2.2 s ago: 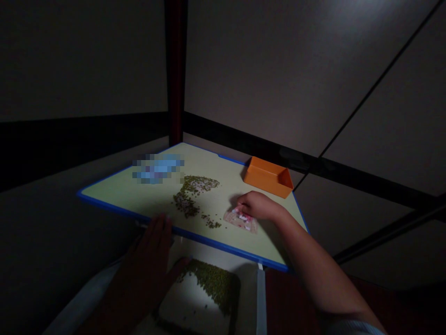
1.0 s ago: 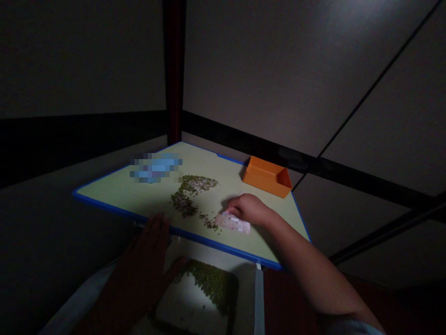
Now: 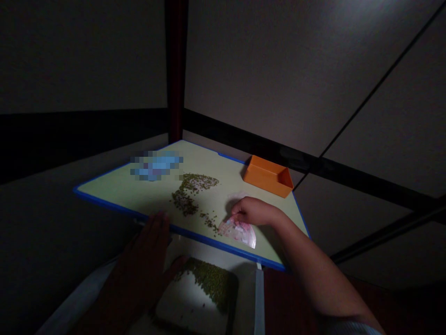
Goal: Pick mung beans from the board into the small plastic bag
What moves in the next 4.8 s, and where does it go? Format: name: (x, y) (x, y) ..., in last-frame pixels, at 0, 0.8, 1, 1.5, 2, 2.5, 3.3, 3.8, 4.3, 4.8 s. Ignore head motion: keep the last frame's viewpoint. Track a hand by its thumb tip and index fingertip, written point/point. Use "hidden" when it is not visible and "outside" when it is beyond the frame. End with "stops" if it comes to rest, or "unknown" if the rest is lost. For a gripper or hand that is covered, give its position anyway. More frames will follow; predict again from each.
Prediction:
pink translucent plastic protractor: (238, 232) (235, 236) (236, 237) (232, 235) (242, 219) (241, 227) (239, 229) (252, 223) (243, 218) (240, 212)
right hand: (233, 221)/(238, 228) (227, 227)/(238, 232) (227, 225)/(238, 231) (227, 222)/(235, 231) (240, 207)/(246, 214) (237, 216)/(243, 224) (236, 217)/(242, 225) (252, 212)/(253, 219) (241, 207)/(245, 213) (236, 200)/(240, 204)

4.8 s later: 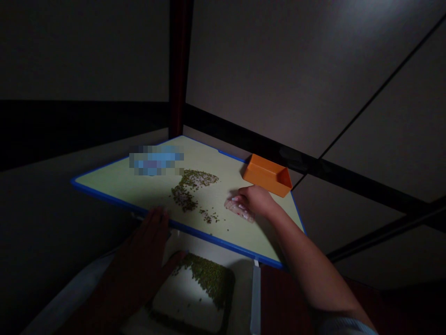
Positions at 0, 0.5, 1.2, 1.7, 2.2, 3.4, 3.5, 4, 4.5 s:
pink translucent plastic protractor: (239, 209) (239, 218) (238, 219) (235, 220) (232, 210) (233, 216) (236, 216) (241, 223) (239, 223)
right hand: (235, 198)/(239, 201) (238, 209)/(240, 214) (236, 208)/(240, 214) (231, 208)/(236, 214) (229, 198)/(233, 202) (226, 207)/(234, 212) (230, 207)/(237, 212) (237, 215)/(239, 219) (234, 213)/(238, 218)

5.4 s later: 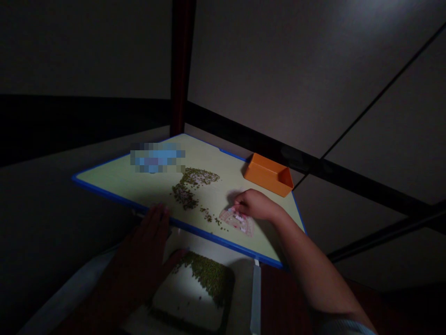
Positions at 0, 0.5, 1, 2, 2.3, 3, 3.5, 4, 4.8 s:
pink translucent plastic protractor: (236, 220) (237, 224) (233, 217) (232, 225) (230, 231) (232, 222) (229, 228) (228, 224) (221, 226)
small scatter of green mung beans: (211, 217) (211, 217) (211, 218) (208, 217) (207, 215) (207, 215) (206, 215) (205, 213) (205, 210)
right hand: (235, 209)/(240, 216) (234, 213)/(237, 218) (233, 205)/(236, 211) (228, 215)/(235, 219) (224, 221)/(235, 224) (228, 211)/(234, 217) (222, 216)/(229, 220) (222, 215)/(232, 220) (214, 215)/(223, 221)

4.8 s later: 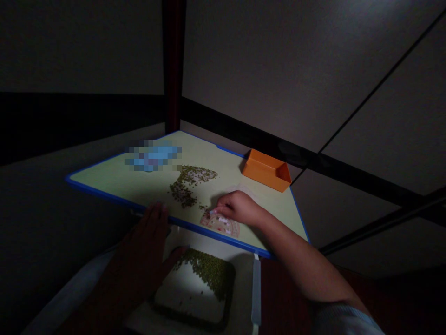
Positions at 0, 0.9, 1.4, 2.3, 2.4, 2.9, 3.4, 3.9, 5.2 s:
pink translucent plastic protractor: (220, 222) (237, 205) (235, 210) (235, 201) (229, 201) (233, 207) (236, 216) (241, 212) (235, 207)
right hand: (213, 212)/(222, 217) (234, 194)/(239, 199) (232, 198)/(237, 204) (232, 189)/(236, 193) (227, 189)/(231, 193) (227, 197)/(232, 203) (231, 206)/(238, 211) (238, 202)/(243, 207) (231, 195)/(235, 200)

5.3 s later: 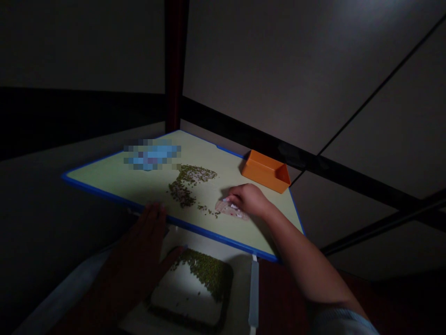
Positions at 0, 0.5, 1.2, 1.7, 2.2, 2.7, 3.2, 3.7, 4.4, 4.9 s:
pink translucent plastic protractor: (231, 207) (239, 213) (240, 215) (241, 219) (239, 218) (235, 227) (235, 228) (235, 224) (235, 220) (235, 219)
right hand: (227, 199)/(232, 203) (236, 204)/(238, 209) (238, 204)/(238, 209) (234, 211)/(239, 215) (235, 208)/(238, 214) (227, 219)/(237, 222) (227, 220)/(237, 223) (229, 217)/(238, 221) (231, 209)/(237, 215) (231, 209)/(236, 215)

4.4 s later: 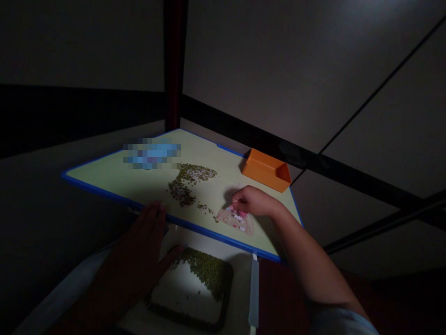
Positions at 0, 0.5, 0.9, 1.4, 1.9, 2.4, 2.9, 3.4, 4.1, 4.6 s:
right hand: (231, 208)/(237, 214) (231, 208)/(236, 214) (230, 208)/(235, 214) (229, 212)/(236, 219) (230, 208)/(236, 214) (227, 216)/(235, 221) (230, 211)/(236, 218) (223, 216)/(233, 221) (231, 207)/(236, 214) (232, 207)/(238, 213)

